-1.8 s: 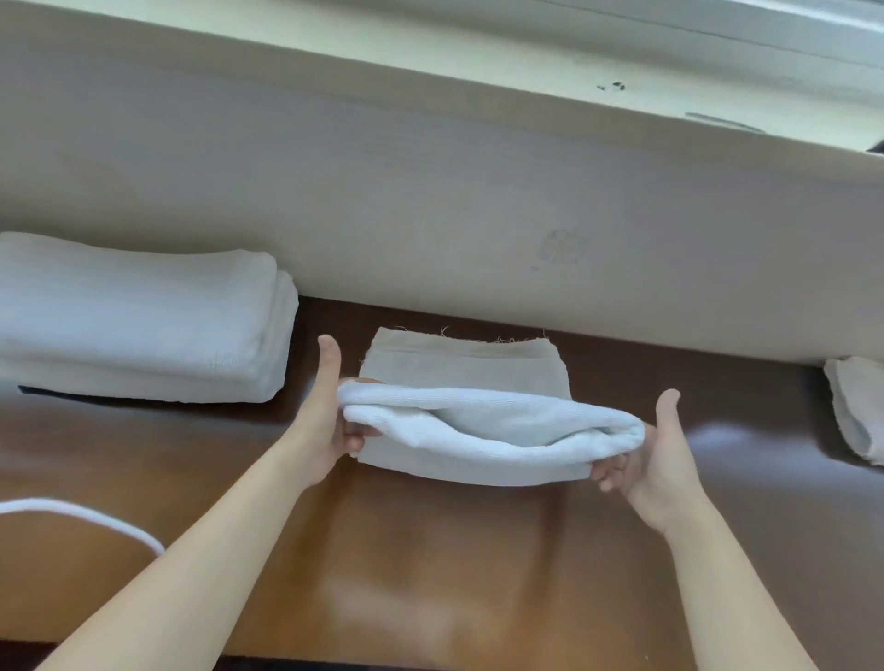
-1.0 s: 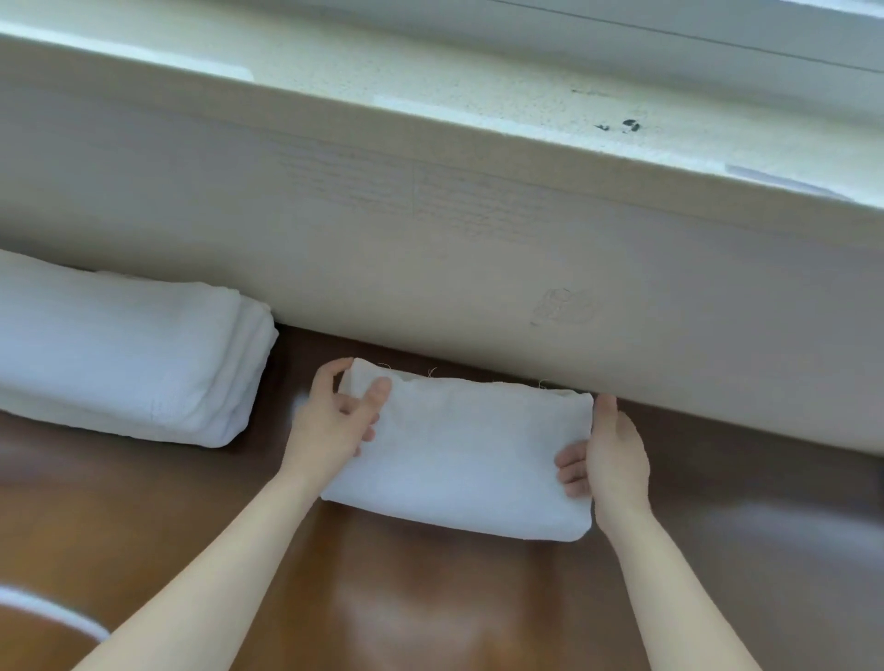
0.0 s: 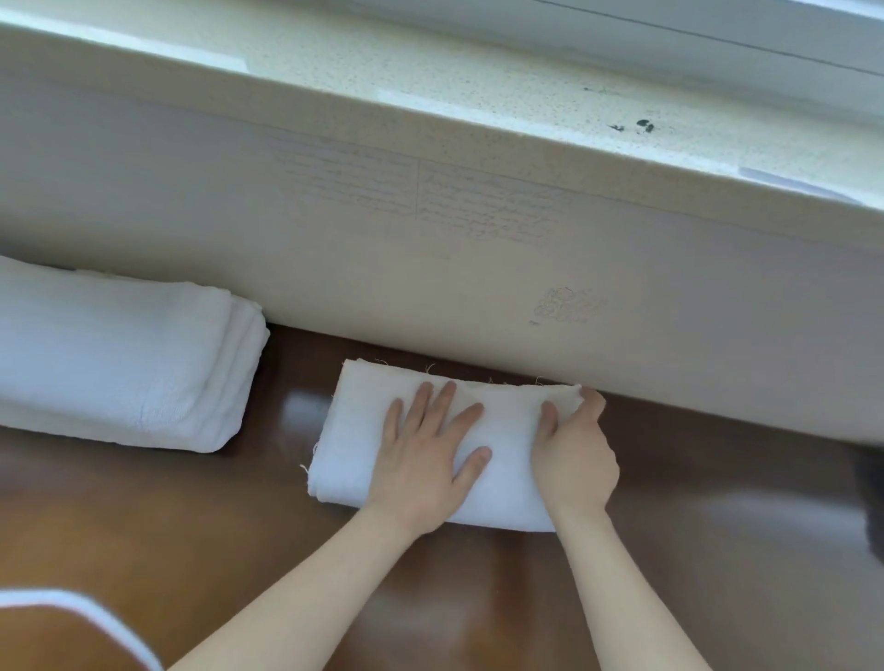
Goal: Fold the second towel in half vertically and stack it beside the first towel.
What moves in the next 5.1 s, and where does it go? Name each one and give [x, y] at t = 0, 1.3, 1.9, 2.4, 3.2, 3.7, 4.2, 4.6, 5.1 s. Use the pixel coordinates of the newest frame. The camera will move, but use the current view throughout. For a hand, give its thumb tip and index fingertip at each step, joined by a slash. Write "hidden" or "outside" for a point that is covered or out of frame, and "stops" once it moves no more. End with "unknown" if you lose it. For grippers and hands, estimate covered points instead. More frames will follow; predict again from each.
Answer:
white towel with frayed edge: [456, 448] [456, 457] [372, 504] outside [41, 313] [59, 307] [19, 305] stops
left hand: [483, 444]/[478, 401] [362, 398]/[343, 419] [240, 411]/[260, 425] outside outside outside outside/[14, 259] [23, 288]/[71, 241] outside/[21, 224]
right hand: [558, 403]/[583, 394] [547, 414]/[585, 422] [509, 426]/[502, 448] [143, 271]/[213, 319] [180, 244]/[237, 285] [189, 244]/[239, 290] [133, 234]/[196, 236] outside/[79, 247] outside/[140, 236]

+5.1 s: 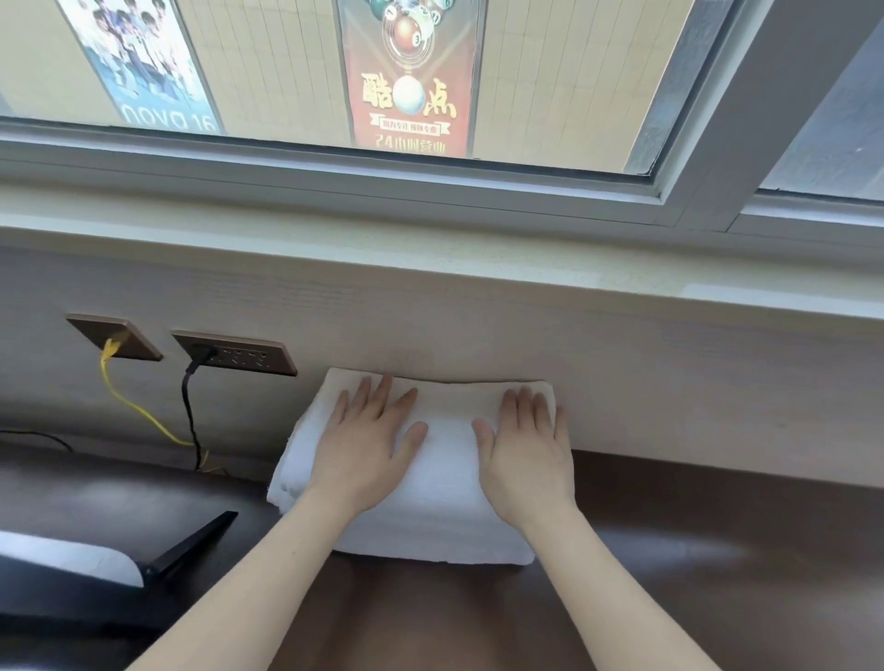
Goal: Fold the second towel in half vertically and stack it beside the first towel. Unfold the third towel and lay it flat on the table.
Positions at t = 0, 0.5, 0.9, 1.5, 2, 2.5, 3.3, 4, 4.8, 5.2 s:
left hand: [419, 421]/[412, 385] [384, 417]/[374, 380] [414, 423]/[404, 385] [511, 446]/[495, 400] outside/[883, 594] outside outside outside outside outside
right hand: [480, 418]/[511, 386] [480, 424]/[521, 390] [485, 429]/[512, 391] [548, 454]/[572, 416] outside unknown

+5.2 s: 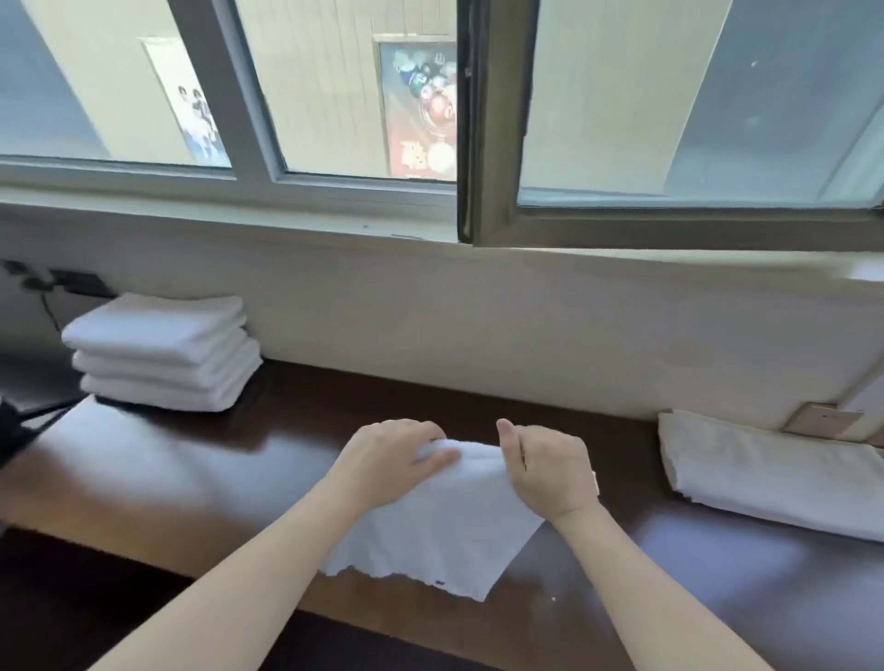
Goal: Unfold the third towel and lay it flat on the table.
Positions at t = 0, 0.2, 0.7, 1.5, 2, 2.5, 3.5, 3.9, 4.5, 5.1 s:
white towel with small dark mark: [445, 512] [387, 496] [366, 496] [382, 497] [389, 504] [389, 502] [398, 510] [450, 522] [491, 550] [441, 509]
left hand: [456, 448]/[442, 441] [383, 433]/[345, 443] [331, 454]/[319, 448] [350, 494]/[379, 464] [440, 491]/[457, 458] [467, 439]/[483, 425] [469, 385]/[459, 397] [490, 385]/[480, 398] [518, 430]/[508, 436] [382, 399]/[377, 408]
right hand: [512, 414]/[530, 460] [445, 402]/[465, 447] [400, 427]/[416, 448] [412, 467]/[433, 471] [467, 485]/[487, 479] [461, 466]/[462, 440] [460, 506]/[469, 544] [540, 498]/[563, 543] [620, 516]/[615, 556] [500, 399]/[517, 427]

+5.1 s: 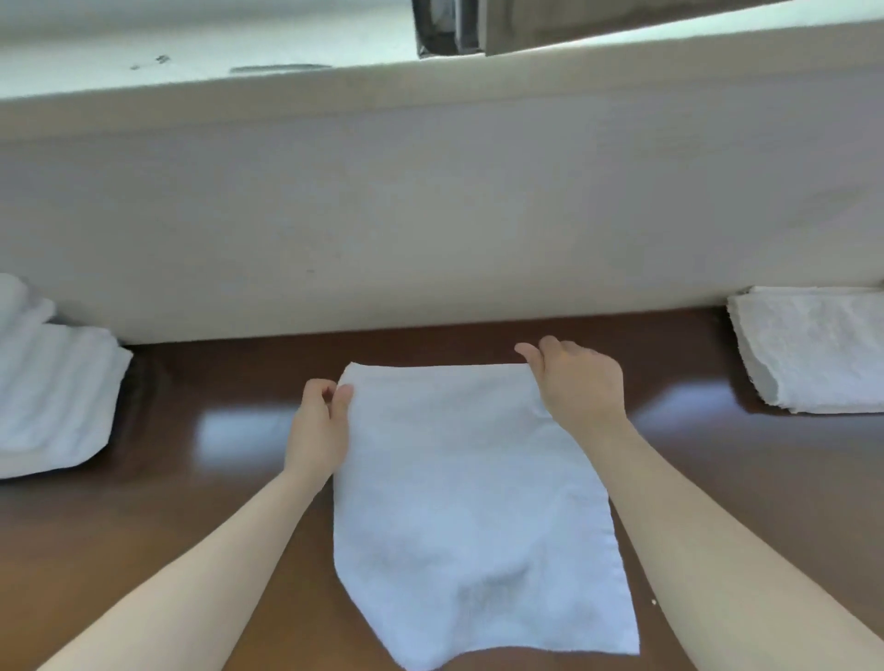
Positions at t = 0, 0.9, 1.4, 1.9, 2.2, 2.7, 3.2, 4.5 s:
white towel with small dark mark: [472, 509] [334, 498] [313, 491] [329, 496] [326, 498] [324, 516] [305, 540] [315, 547]
left hand: [342, 383]/[340, 395] [193, 559]/[191, 584] [245, 470]/[229, 464] [439, 438]/[445, 413] [484, 451]/[493, 427] [472, 454]/[466, 450] [426, 497]/[383, 475] [418, 454]/[388, 427]
right hand: [526, 343]/[555, 375] [260, 349]/[304, 367] [311, 393]/[349, 377] [453, 472]/[463, 495] [431, 472]/[419, 491] [435, 540]/[423, 597] [412, 571]/[391, 646] [435, 612]/[447, 622]

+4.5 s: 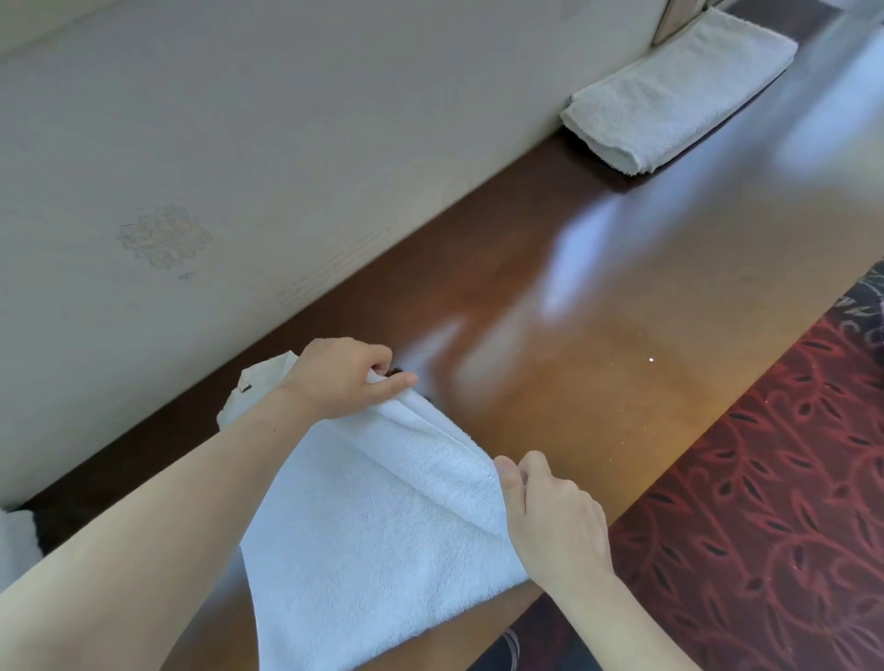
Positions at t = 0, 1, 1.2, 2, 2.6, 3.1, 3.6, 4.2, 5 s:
white towel with small dark mark: [373, 512] [401, 464] [400, 460] [408, 455] [413, 461] [408, 455] [412, 445] [409, 438] [409, 438]
left hand: [409, 375]/[366, 378] [440, 288]/[422, 281] [422, 294]/[409, 294] [358, 322]/[345, 317] [278, 408]/[262, 411] [247, 402]/[234, 415] [219, 408]/[221, 409] [307, 403]/[274, 377] [416, 568]/[382, 504]
right hand: [511, 469]/[524, 483] [535, 385]/[557, 422] [539, 396]/[561, 432] [530, 384]/[562, 388] [401, 369]/[405, 326] [404, 343]/[412, 315] [396, 287]/[402, 276] [366, 347]/[355, 310] [508, 467]/[503, 408]

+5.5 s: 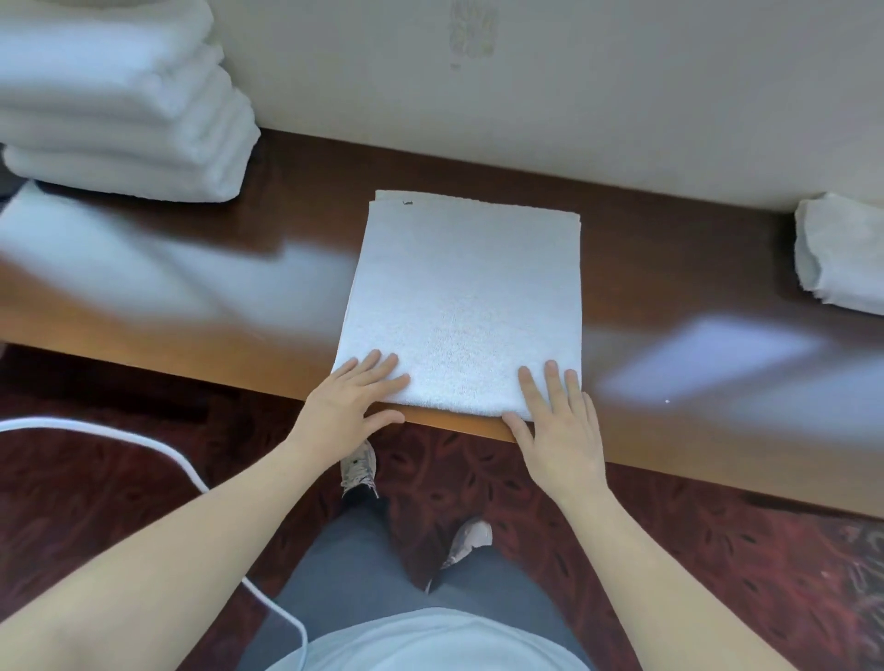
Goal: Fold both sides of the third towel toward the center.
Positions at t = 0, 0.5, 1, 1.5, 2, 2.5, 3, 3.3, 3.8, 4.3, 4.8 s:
white towel with small dark mark: [467, 300] [470, 287] [471, 269] [485, 254] [474, 247] [473, 251] [467, 238] [401, 180] outside [52, 21] [35, 10]
left hand: [404, 413]/[404, 377] [405, 346]/[395, 348] [427, 205]/[418, 214] [441, 171]/[436, 182] [433, 220]/[428, 195] [401, 196]/[374, 197] [380, 159]/[371, 211] [291, 80]/[270, 136] outside outside outside
right hand: [511, 413]/[530, 374] [524, 353]/[546, 381] [538, 233]/[572, 254] [545, 197]/[569, 202] [523, 232]/[536, 209] [537, 230]/[556, 217] [546, 176]/[549, 181] [496, 112]/[499, 122] outside outside outside

